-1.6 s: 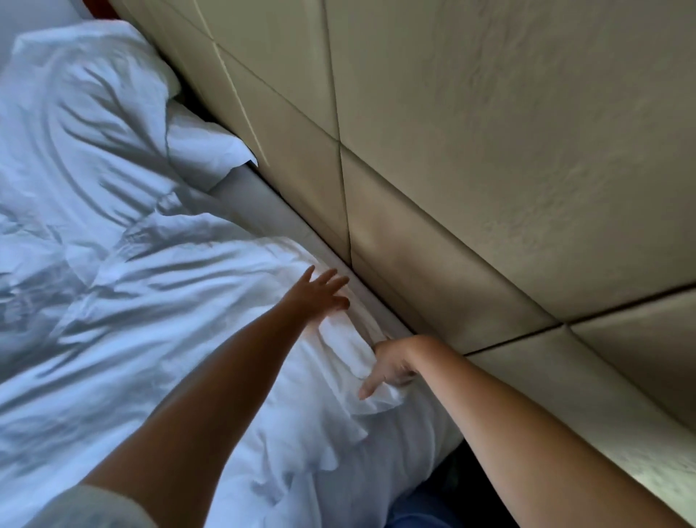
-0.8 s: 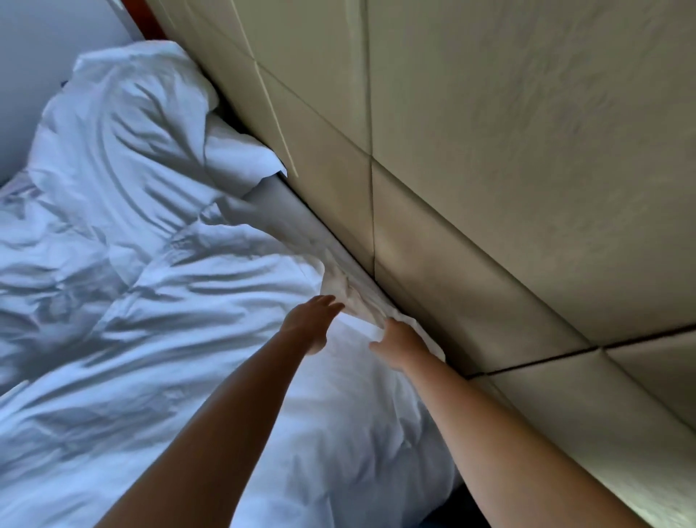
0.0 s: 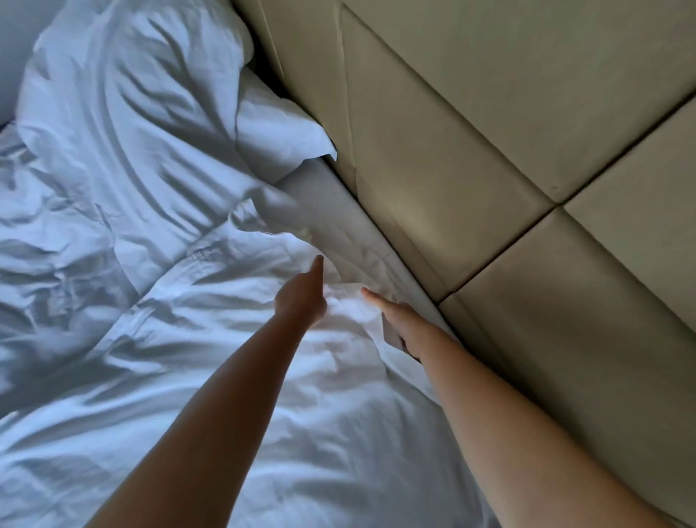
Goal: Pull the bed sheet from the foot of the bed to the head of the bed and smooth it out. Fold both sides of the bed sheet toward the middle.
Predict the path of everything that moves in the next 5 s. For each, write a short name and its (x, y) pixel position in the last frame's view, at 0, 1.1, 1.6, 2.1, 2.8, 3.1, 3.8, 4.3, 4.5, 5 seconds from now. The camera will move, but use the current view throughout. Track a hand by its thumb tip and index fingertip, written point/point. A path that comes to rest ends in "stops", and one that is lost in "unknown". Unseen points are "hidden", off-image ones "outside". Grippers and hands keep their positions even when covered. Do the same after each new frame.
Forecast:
white bed sheet (duvet cover): (152, 299) (144, 289) (137, 314) (47, 347) (47, 347) (47, 347) (47, 347) (47, 347) (47, 347) outside
left hand: (314, 289)/(315, 249) (277, 189)/(282, 175) (325, 310)/(335, 270) (332, 437)/(327, 389) outside outside outside outside outside outside
right hand: (354, 283)/(378, 302) (322, 293)/(337, 250) (409, 296)/(417, 298) (385, 447)/(385, 394) outside outside outside outside outside outside

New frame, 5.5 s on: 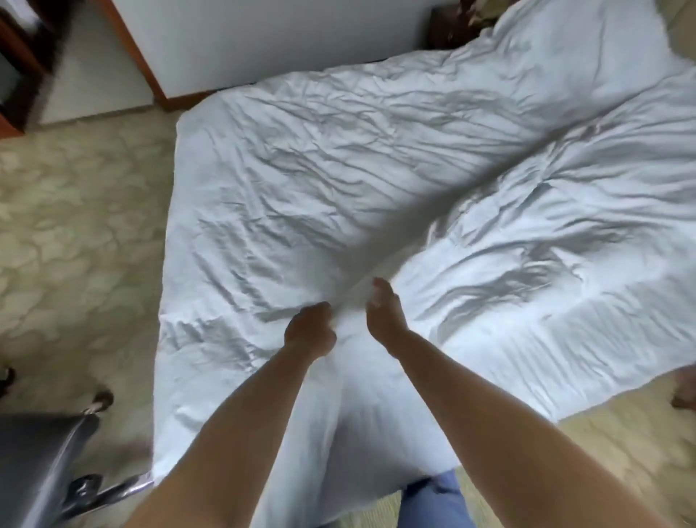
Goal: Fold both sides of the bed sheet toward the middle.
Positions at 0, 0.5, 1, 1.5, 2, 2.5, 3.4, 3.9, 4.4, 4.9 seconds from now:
white bed sheet (duvet cover): (435, 201) (435, 184) (345, 195) (292, 181) (284, 168) (323, 148) (222, 90) (200, 97) (236, 104) (283, 141)
left hand: (319, 330)/(327, 318) (311, 238)/(321, 233) (265, 287)/(262, 284) (231, 255)/(249, 246) (212, 244)/(231, 238) (232, 174)/(254, 167) (147, 160)/(168, 161) (136, 182)/(135, 178) (173, 180)/(169, 174) (211, 206)/(229, 187)
right hand: (375, 305)/(372, 278) (265, 320)/(291, 310) (206, 332)/(232, 310) (168, 335)/(204, 337) (153, 278)/(175, 289) (186, 218)/(217, 211) (90, 166)/(98, 174) (103, 207)/(110, 204) (155, 199)/(181, 199) (197, 216)/(226, 216)

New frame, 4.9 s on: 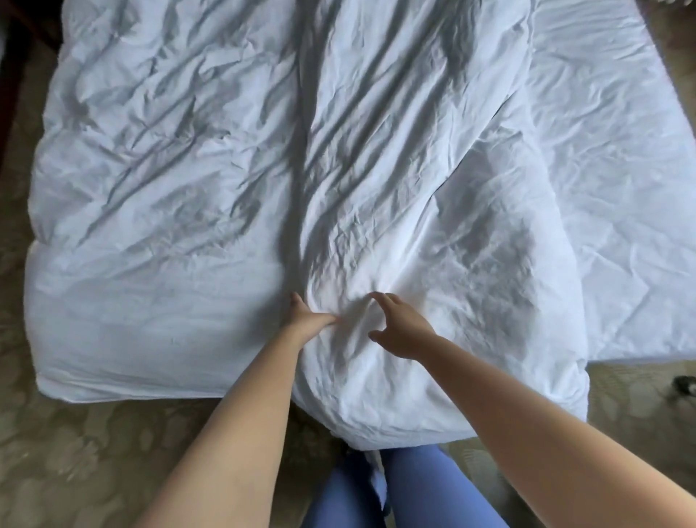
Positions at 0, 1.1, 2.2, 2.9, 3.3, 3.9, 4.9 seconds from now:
white bed sheet (duvet cover): (304, 142) (117, 239) (247, 296) (242, 348) (109, 431) (49, 388) (90, 431)
left hand: (341, 313)/(290, 292) outside/(76, 445) outside/(352, 497) outside unknown
right hand: (370, 330)/(370, 289) outside outside/(421, 502) (497, 520)/(487, 484) outside outside outside

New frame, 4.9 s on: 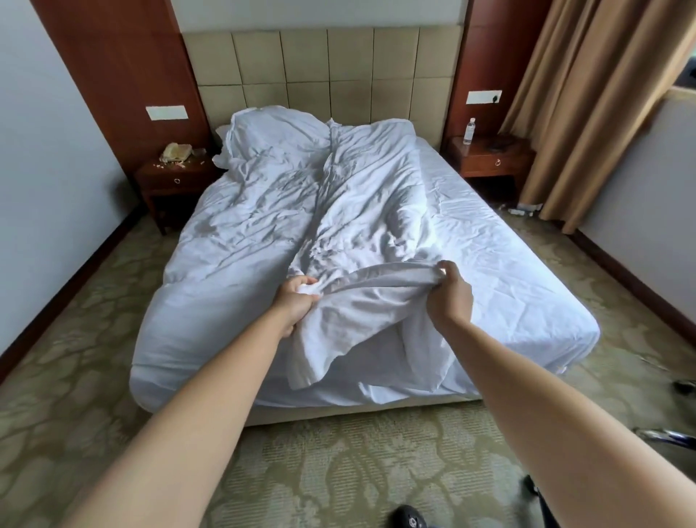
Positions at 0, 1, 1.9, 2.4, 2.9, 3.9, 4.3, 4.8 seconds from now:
white bed sheet (duvet cover): (315, 223) (322, 247) (319, 243) (319, 243) (319, 243) (211, 247) (205, 211) (212, 201)
left hand: (318, 295)/(318, 282) (299, 375)/(302, 368) (239, 354)/(251, 337) (195, 338)/(208, 330) (140, 341)/(154, 334) (133, 336)/(137, 348) (131, 286)/(137, 293) (105, 308)/(98, 312)
right hand: (444, 288)/(435, 271) (436, 405)/(413, 385) (279, 357)/(272, 319) (231, 325)/(229, 306) (155, 330)/(159, 314) (151, 326)/(152, 323) (139, 290)/(136, 289) (153, 311)/(160, 312)

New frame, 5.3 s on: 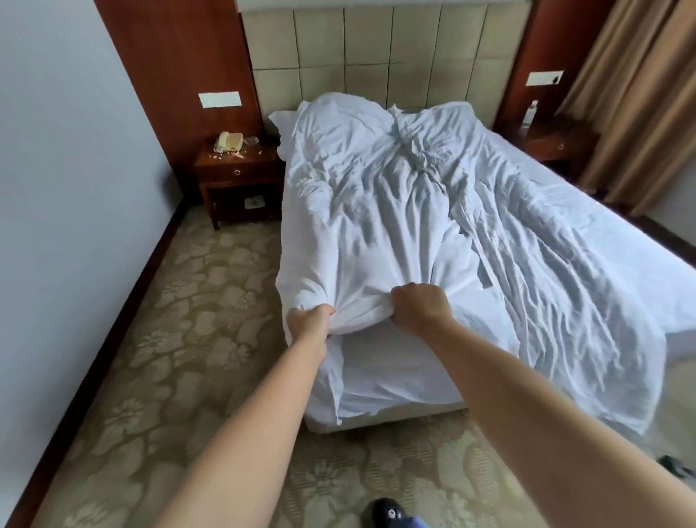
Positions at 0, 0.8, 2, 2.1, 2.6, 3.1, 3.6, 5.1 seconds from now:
white bed sheet (duvet cover): (424, 218) (433, 240) (452, 244) (452, 246) (463, 219) (449, 228) (458, 219) (490, 247)
left hand: (332, 310)/(304, 304) (372, 365)/(362, 362) (453, 304)/(455, 318) (456, 307)/(452, 321) (471, 307)/(455, 314) (427, 308)/(438, 319) (410, 303)/(414, 310) (462, 324)/(458, 291)
right hand: (399, 304)/(398, 299) (435, 378)/(431, 368) (486, 331)/(491, 305) (493, 334)/(492, 306) (508, 276)/(501, 278) (468, 342)/(463, 337) (442, 337)/(436, 297) (448, 344)/(446, 317)

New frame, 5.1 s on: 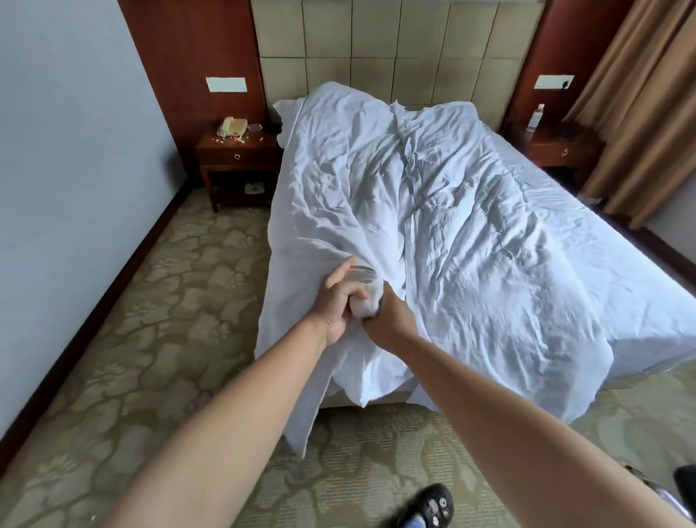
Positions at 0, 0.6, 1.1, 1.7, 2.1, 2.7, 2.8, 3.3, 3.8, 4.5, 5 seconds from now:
white bed sheet (duvet cover): (408, 223) (403, 219) (398, 230) (412, 223) (466, 212) (563, 204) (549, 200) (554, 184) (646, 194) (612, 211) (628, 226)
left hand: (368, 292)/(371, 262) (294, 300)/(295, 298) (294, 295)/(303, 298) (304, 264)/(306, 266) (401, 245)/(395, 253) (530, 235)/(546, 239) (511, 237)/(499, 247) (531, 221)/(505, 215) outside/(693, 209) (673, 362)/(608, 319) (603, 343)/(589, 335)
right hand: (365, 315)/(370, 290) (373, 316)/(371, 309) (360, 306)/(360, 312) (376, 292)/(371, 291) (427, 314)/(425, 247) (555, 259)/(546, 249) (569, 255)/(545, 247) (593, 243)/(563, 237) outside (681, 281)/(669, 285) (691, 353)/outside

